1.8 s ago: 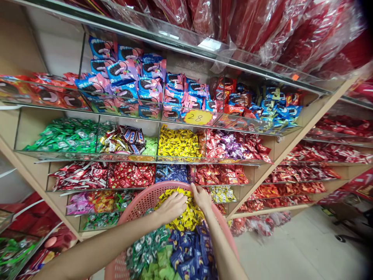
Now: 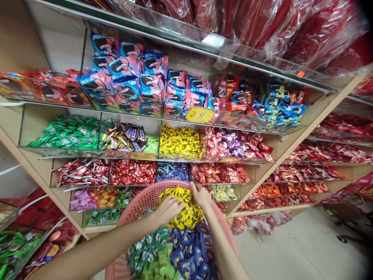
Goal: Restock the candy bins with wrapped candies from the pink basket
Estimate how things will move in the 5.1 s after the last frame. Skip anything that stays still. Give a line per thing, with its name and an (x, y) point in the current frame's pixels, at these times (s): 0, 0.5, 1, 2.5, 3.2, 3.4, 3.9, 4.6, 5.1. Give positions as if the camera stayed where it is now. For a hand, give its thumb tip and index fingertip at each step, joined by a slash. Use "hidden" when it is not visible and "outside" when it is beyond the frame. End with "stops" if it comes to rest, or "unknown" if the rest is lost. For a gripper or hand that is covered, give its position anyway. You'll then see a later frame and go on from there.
pink plastic basket of wrapped candies: (172, 237) (173, 234) (172, 230) (171, 229) (172, 222) (172, 220) (172, 215) (173, 213) (180, 219)
left hand: (176, 208)/(181, 207) (185, 191)/(185, 190) (176, 148)/(177, 146) (187, 139)/(186, 140) (182, 179)/(183, 181) (182, 178)/(183, 181) (180, 180)/(179, 183) (186, 168)/(186, 172) (186, 143)/(185, 141)
right hand: (191, 183)/(193, 188) (193, 183)/(194, 188) (195, 183)/(196, 188) (194, 181)/(194, 187) (194, 179)/(192, 182) (193, 176)/(191, 184) (192, 175)/(189, 184) (194, 175)/(191, 182) (201, 177)/(199, 186)

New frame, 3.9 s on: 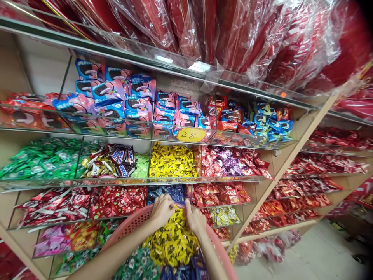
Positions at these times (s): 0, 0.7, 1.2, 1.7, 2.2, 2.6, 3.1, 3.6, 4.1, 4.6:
pink plastic basket of wrapped candies: (165, 257) (167, 255) (176, 263) (190, 265) (193, 269) (197, 267) (200, 265) (204, 267) (200, 269) (200, 265)
left hand: (174, 207)/(174, 210) (180, 195)/(180, 199) (180, 163)/(179, 161) (179, 160)/(177, 161) (178, 163)/(178, 162) (181, 158)/(180, 159) (186, 168)/(185, 169) (206, 207)/(206, 212) (209, 227)/(207, 231) (211, 227)/(208, 230)
right hand: (188, 200)/(185, 211) (190, 200)/(188, 209) (198, 203)/(197, 212) (208, 197)/(207, 208) (209, 200)/(207, 210) (212, 198)/(209, 209) stops

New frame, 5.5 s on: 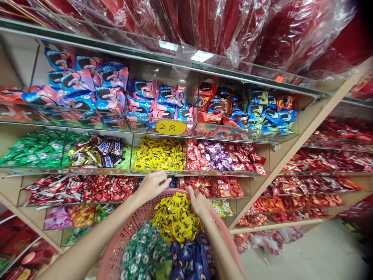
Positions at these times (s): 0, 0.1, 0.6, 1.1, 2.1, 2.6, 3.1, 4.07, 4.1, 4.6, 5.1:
pink plastic basket of wrapped candies: (169, 244) (168, 245) (163, 238) (163, 241) (158, 253) (160, 252) (162, 252) (159, 246) (159, 245) (159, 254) (157, 254)
left hand: (170, 180)/(167, 185) (172, 189)/(170, 193) (167, 184)/(163, 194) (166, 184)/(163, 194) (164, 184)/(160, 196) (167, 183)/(165, 192) (169, 184)/(166, 193) (163, 185)/(161, 194) stops
right hand: (190, 187)/(191, 196) (187, 186)/(188, 194) (177, 186)/(179, 188) (174, 162)/(175, 163) (178, 151)/(178, 150) (183, 204)/(185, 203) (184, 212)/(183, 212) (179, 194)/(179, 194) (177, 189)/(178, 189) (174, 149)/(174, 149) (176, 146)/(176, 146)

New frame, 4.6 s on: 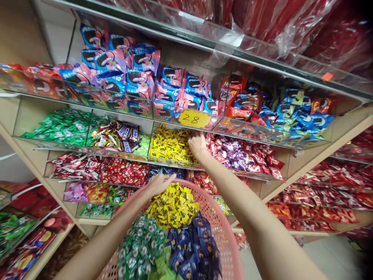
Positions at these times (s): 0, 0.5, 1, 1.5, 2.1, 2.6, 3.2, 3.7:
right hand: (190, 141)/(189, 142) (193, 138)/(192, 138) (188, 189)/(190, 192) (191, 189)/(190, 192) (180, 192)/(178, 192) (180, 183)/(178, 181) (190, 140)/(187, 142) (191, 140)/(189, 138)

